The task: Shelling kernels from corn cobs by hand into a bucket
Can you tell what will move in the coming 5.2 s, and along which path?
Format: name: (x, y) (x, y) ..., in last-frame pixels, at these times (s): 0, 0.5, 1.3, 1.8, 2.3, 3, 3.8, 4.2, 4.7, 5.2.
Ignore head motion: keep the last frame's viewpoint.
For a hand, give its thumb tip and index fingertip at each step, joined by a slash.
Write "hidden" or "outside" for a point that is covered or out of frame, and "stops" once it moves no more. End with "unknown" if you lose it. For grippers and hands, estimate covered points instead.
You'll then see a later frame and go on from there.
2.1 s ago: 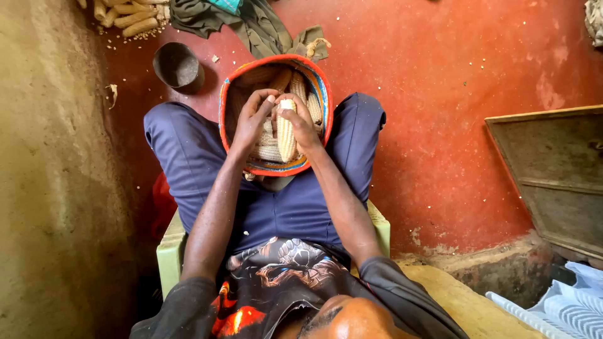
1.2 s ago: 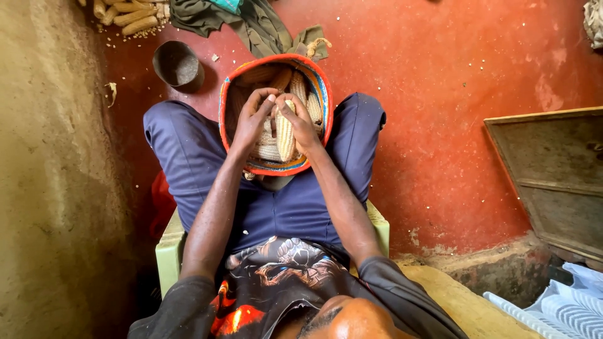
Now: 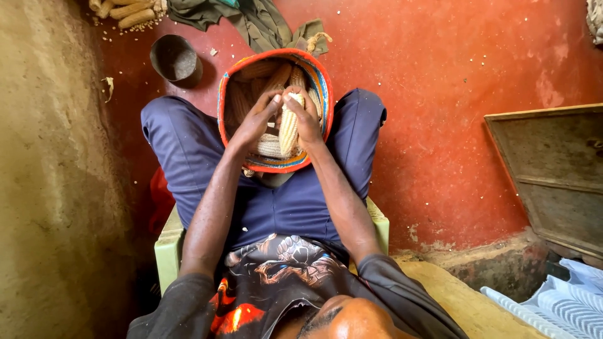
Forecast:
white corn cob: (290, 123) (280, 118) (271, 113) (268, 118) (270, 117) (265, 117) (281, 116) (286, 121) stops
left hand: (278, 97)/(282, 94) (284, 105)/(289, 107) (266, 90)/(276, 85) (283, 107)/(279, 99) (276, 105)/(281, 90) (267, 92)/(273, 95) (269, 90)/(275, 83) stops
right hand: (286, 99)/(285, 95) (302, 88)/(279, 77) (295, 90)/(279, 86) (291, 89)/(278, 88) (291, 92)/(279, 92) (268, 107)/(264, 94) (279, 104)/(274, 90) (275, 107)/(275, 97) (274, 104)/(274, 94) (276, 108)/(276, 92)

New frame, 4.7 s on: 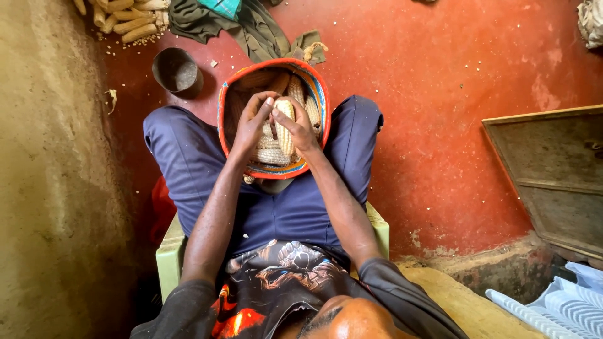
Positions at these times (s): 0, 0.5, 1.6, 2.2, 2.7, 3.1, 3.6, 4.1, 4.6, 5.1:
white corn cob: (284, 127) (283, 127) (279, 124) (283, 119) (279, 124) (273, 120) (265, 125) (270, 122) stops
left hand: (273, 101)/(278, 94) (270, 101)/(273, 93) (268, 101)/(271, 93) (275, 103)/(273, 90) (279, 109)/(278, 103) (273, 105)/(275, 94) (279, 112)/(273, 102) stops
right hand: (273, 111)/(272, 102) (274, 115)/(274, 100) (274, 117)/(273, 98) (282, 105)/(278, 90) (287, 100)/(281, 79) (284, 102)/(276, 80) (282, 101)/(275, 84) (285, 102)/(278, 89) stops

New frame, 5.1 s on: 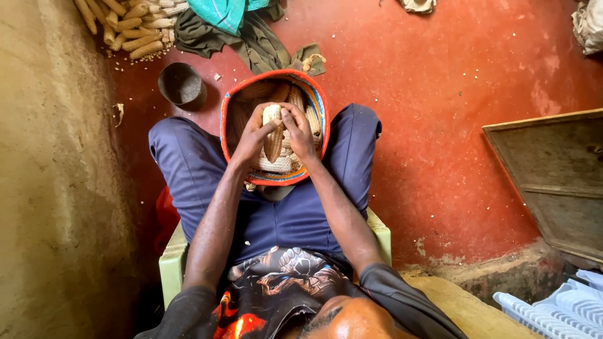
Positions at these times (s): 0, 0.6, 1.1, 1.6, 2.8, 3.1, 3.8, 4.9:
left hand: (276, 123)/(276, 104) (272, 117)/(268, 104) (273, 118)/(269, 107) (270, 109)/(273, 103) (275, 113)/(280, 102) (273, 110)/(278, 99) stops
right hand: (284, 107)/(276, 102) (282, 110)/(276, 105) (281, 112)/(275, 109) (274, 117)/(266, 117) (275, 126)/(274, 110) (274, 119)/(275, 108) (275, 124)/(276, 107) (271, 128)/(273, 108)

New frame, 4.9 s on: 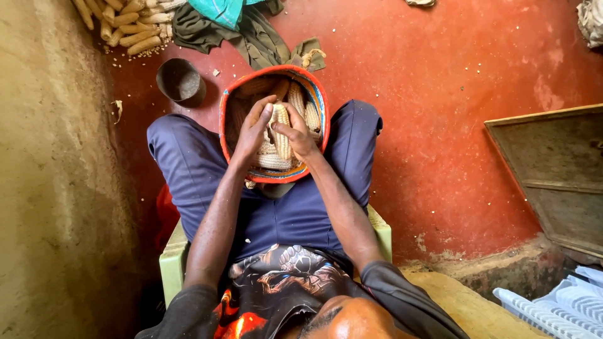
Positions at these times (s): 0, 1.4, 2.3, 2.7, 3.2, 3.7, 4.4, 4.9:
white corn cob: (281, 131) (267, 126) (264, 127) (267, 125) (268, 126) (268, 124) (261, 125) (266, 121)
left hand: (270, 106)/(275, 95) (277, 114)/(272, 105) (268, 111)/(268, 99) (262, 114)/(265, 92) (267, 114)/(263, 98) (261, 114)/(265, 89) (248, 100)/(260, 93) (264, 109)/(262, 90)
right hand: (270, 124)/(272, 104) (283, 106)/(274, 93) (284, 108)/(277, 101) (283, 106)/(275, 100) (280, 107)/(274, 99) (280, 107)/(274, 99) (275, 112)/(272, 103) (279, 107)/(273, 100)

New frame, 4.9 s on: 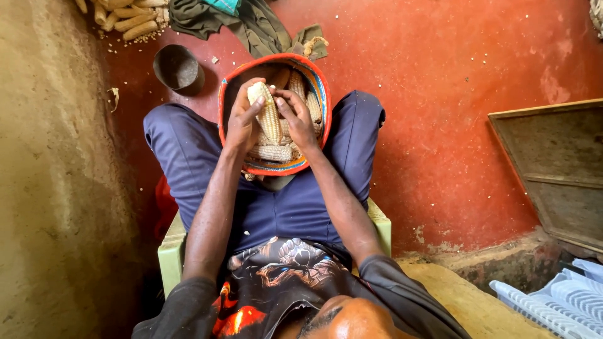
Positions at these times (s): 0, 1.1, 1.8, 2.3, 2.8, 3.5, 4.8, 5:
right hand: (279, 98)/(274, 90) (267, 107)/(260, 100) (267, 104)/(260, 97) (268, 107)/(261, 101) (263, 110)/(273, 92) (270, 106)/(270, 94) (260, 115)/(266, 104) (262, 109)/(268, 97)

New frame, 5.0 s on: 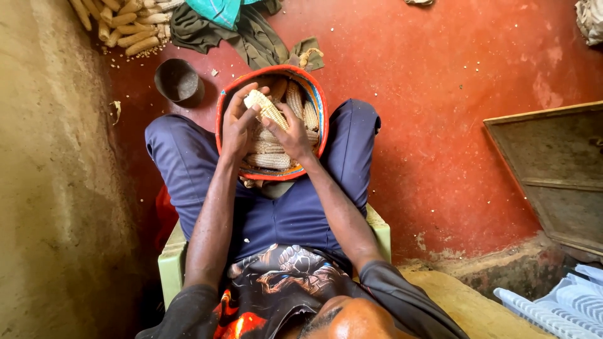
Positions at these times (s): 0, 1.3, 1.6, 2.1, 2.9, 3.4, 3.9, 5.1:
left hand: (260, 107)/(255, 85) (258, 110)/(254, 86) (261, 106)/(257, 101) (258, 107)/(255, 108) (255, 108)/(252, 111) (260, 108)/(257, 110) (260, 109)/(256, 112) (256, 109)/(253, 116)
right hand: (260, 117)/(266, 106) (263, 119)/(277, 105) stops

